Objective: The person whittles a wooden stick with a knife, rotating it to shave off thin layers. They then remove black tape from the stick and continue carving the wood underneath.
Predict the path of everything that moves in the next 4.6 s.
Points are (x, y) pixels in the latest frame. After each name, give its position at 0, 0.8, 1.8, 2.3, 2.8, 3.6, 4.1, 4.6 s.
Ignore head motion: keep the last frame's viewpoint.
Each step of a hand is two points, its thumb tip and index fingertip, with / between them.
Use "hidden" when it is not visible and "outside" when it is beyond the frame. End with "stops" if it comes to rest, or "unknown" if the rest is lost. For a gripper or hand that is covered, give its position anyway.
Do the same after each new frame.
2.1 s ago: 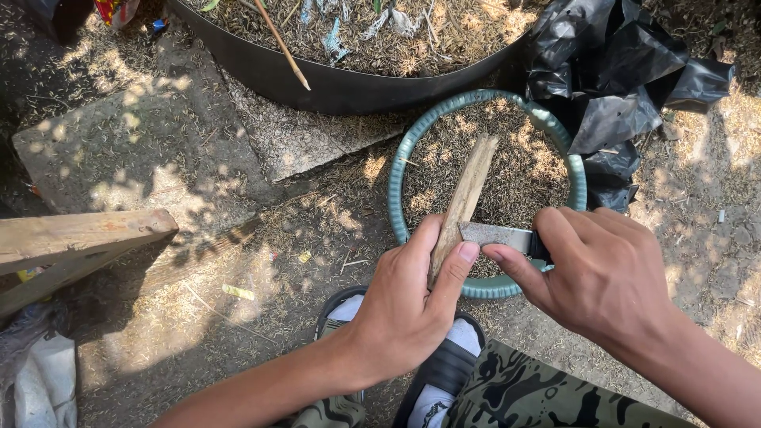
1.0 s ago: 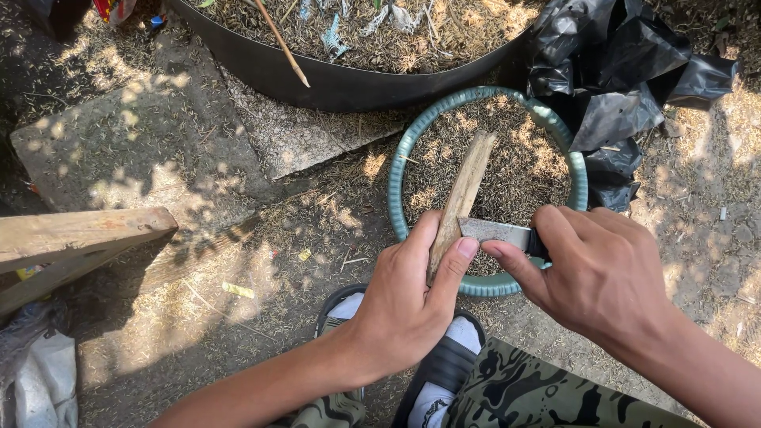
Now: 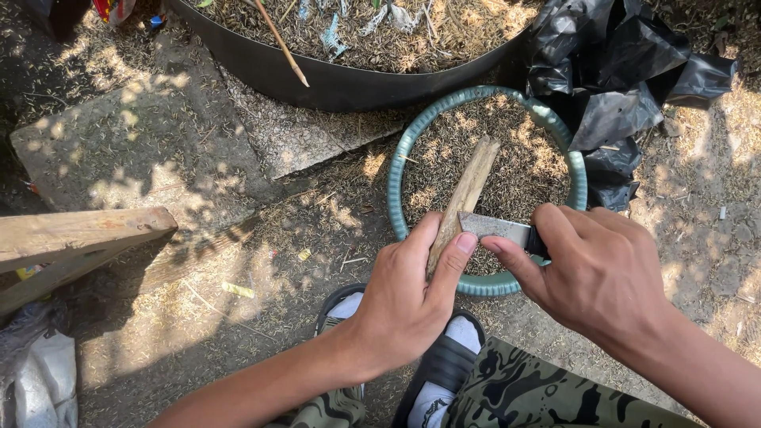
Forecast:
left hand: (466, 239)/(469, 245) (467, 239)/(469, 246) (463, 241)/(467, 220) (463, 237)/(467, 234) (461, 231)/(460, 248) (461, 235)/(457, 250) stops

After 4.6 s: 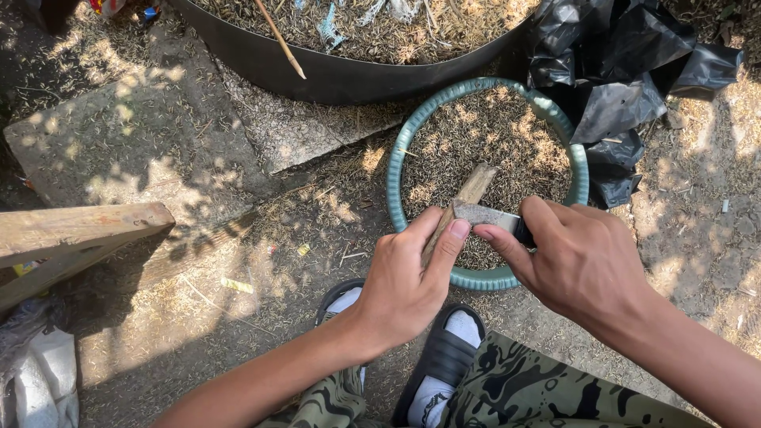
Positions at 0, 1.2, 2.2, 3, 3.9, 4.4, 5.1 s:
wooden stick with black tape: (442, 227) (418, 222) (430, 252) (431, 267) (432, 279) (439, 279) (443, 280)
small knife with black handle: (514, 224) (492, 199) (504, 233) (476, 255) (487, 261) (539, 183) (488, 240)
left hand: (461, 225)/(457, 249) (450, 228)/(437, 207) (424, 226)/(468, 203) (411, 203)/(468, 191) (406, 204)/(479, 199) (417, 213)/(480, 210) (423, 216)/(478, 208)
right hand: (483, 238)/(540, 244) (498, 201)/(525, 243) (480, 252)/(530, 246) (453, 277)/(502, 266) (467, 284)/(510, 269) (519, 191)/(552, 223) (509, 227)/(539, 281)

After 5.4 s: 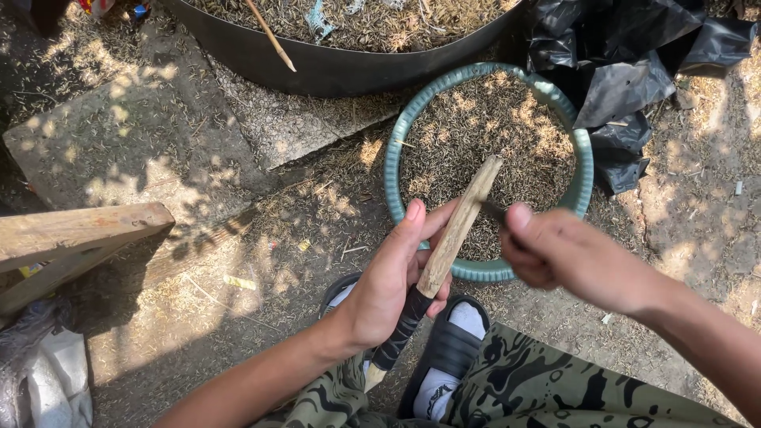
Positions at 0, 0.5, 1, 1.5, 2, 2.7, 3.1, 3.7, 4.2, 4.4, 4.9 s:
wooden stick with black tape: (436, 272) (438, 275) (432, 276) (438, 287) (434, 279) (446, 255) (464, 302) (444, 272) (452, 231) (454, 221) (460, 191)
small knife with black handle: (499, 214) (480, 227) (465, 253) (542, 157) (460, 261) (559, 191) (552, 187) (491, 210) (529, 183) (545, 171) (589, 175)
left hand: (409, 206)/(469, 202) (411, 207)/(472, 205) (395, 202)/(461, 201) (408, 212)/(479, 217) (400, 202)/(465, 207) (455, 273)/(474, 236) (468, 316)/(477, 252) (454, 294)/(452, 265) (252, 381)/(277, 325) (289, 325)/(301, 291) (468, 194)/(480, 186)
right hand: (523, 205)/(549, 268) (502, 219)/(537, 273) (485, 249)/(530, 301) (556, 155)/(563, 222) (480, 256)/(521, 301) (583, 196)/(587, 246) (569, 193)/(560, 246) (498, 220)/(525, 265) (544, 190)/(548, 234) (559, 181)/(552, 229) (605, 190)/(571, 226)

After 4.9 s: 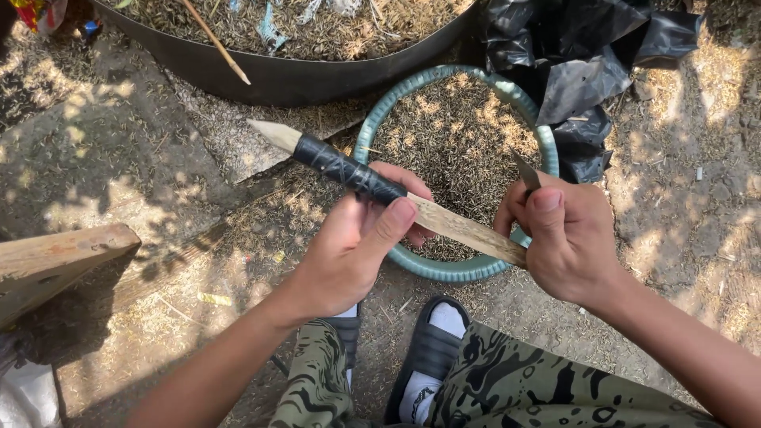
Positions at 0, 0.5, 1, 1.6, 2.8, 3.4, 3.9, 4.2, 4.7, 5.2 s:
wooden stick with black tape: (407, 203) (370, 158) (343, 144) (342, 140) (330, 146) (315, 141) (296, 139) (229, 119) (293, 151) (266, 136)
small knife with black handle: (531, 181) (478, 266) (441, 260) (438, 249) (421, 246) (415, 259) (408, 271) (401, 286) (413, 264) (407, 281)
left hand: (408, 209)/(426, 197) (355, 171)/(397, 190) (309, 155)/(371, 199) (309, 153)/(373, 195) (293, 146)/(359, 190) (276, 137)/(342, 186) (260, 131)/(325, 176) (168, 102)/(261, 148) (257, 148)/(323, 187) (223, 136)/(298, 169)
right hand: (543, 198)/(522, 231) (498, 241)/(513, 314) (456, 235)/(479, 307) (451, 227)/(473, 296) (433, 227)/(454, 295) (425, 244)/(456, 310) (416, 257)/(470, 314) (419, 274)/(471, 327) (425, 250)/(464, 312) (421, 267)/(483, 326)

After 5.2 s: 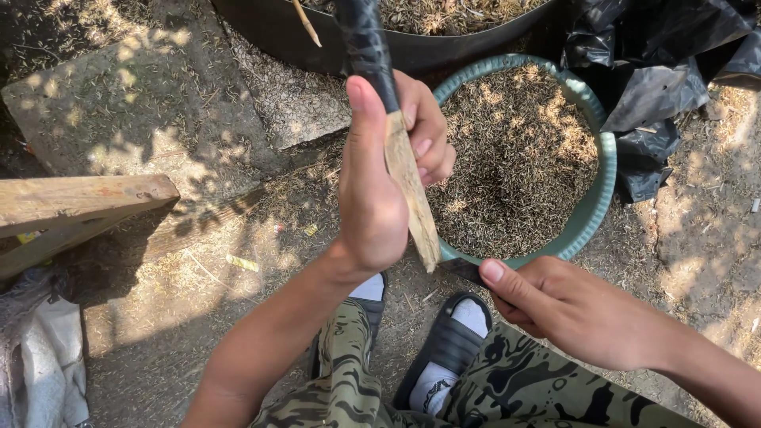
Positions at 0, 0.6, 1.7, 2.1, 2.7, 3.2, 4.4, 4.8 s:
wooden stick with black tape: (388, 97) (423, 117) (395, 108) (390, 111) (410, 126) (374, 96) (436, 147) (426, 143)
small knife with black handle: (473, 272) (486, 254) (477, 272) (494, 258) (481, 259) (489, 282) (491, 266) (486, 267)
left hand: (350, 90)/(405, 138) (397, 110)/(440, 161) (358, 96)/(413, 145) (357, 100)/(411, 149) (377, 113)/(428, 161) (333, 79)/(396, 129) (431, 141)/(453, 157) (414, 128)/(444, 138)
right hand: (492, 260)/(552, 330) (502, 244)/(548, 314) (490, 263)/(527, 328) (512, 244)/(552, 314) (491, 255)/(538, 318) (521, 275)/(575, 329) (504, 256)/(558, 320) (498, 259)/(552, 324)

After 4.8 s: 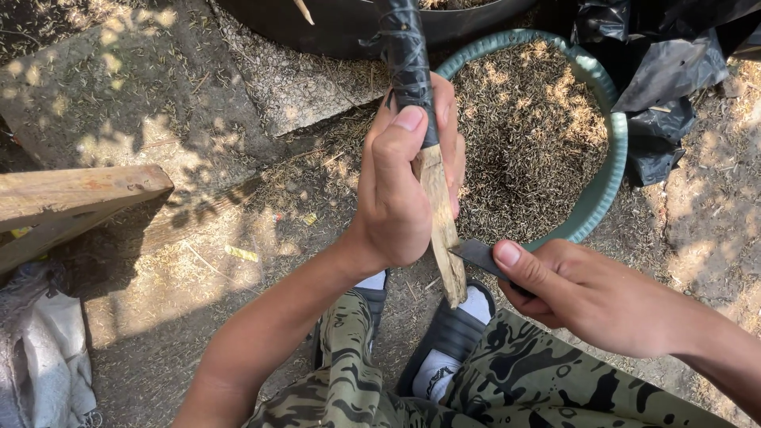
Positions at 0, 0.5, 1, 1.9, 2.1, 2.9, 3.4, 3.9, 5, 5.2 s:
wooden stick with black tape: (427, 131) (409, 122) (432, 138) (430, 148) (427, 143) (441, 153) (443, 153) (407, 123) (443, 151) (444, 152)
small knife with black handle: (490, 259) (481, 292) (495, 262) (488, 266) (489, 269) (499, 266) (490, 261) (470, 306) (483, 272) (480, 281)
left hand: (413, 114)/(446, 124) (394, 99)/(433, 119) (421, 120)/(450, 137) (421, 129)/(448, 148) (416, 124)/(446, 139) (435, 123)/(458, 139) (435, 133)/(460, 146) (400, 94)/(425, 120) (434, 121)/(456, 151) (437, 124)/(458, 145)
right hand: (503, 251)/(559, 318) (504, 291)/(580, 328) (519, 256)/(577, 313) (510, 261)/(566, 321) (510, 267)/(573, 323) (522, 261)/(580, 325) (510, 257)/(579, 324) (497, 307)/(567, 337) (503, 274)/(576, 325) (506, 284)/(583, 321)

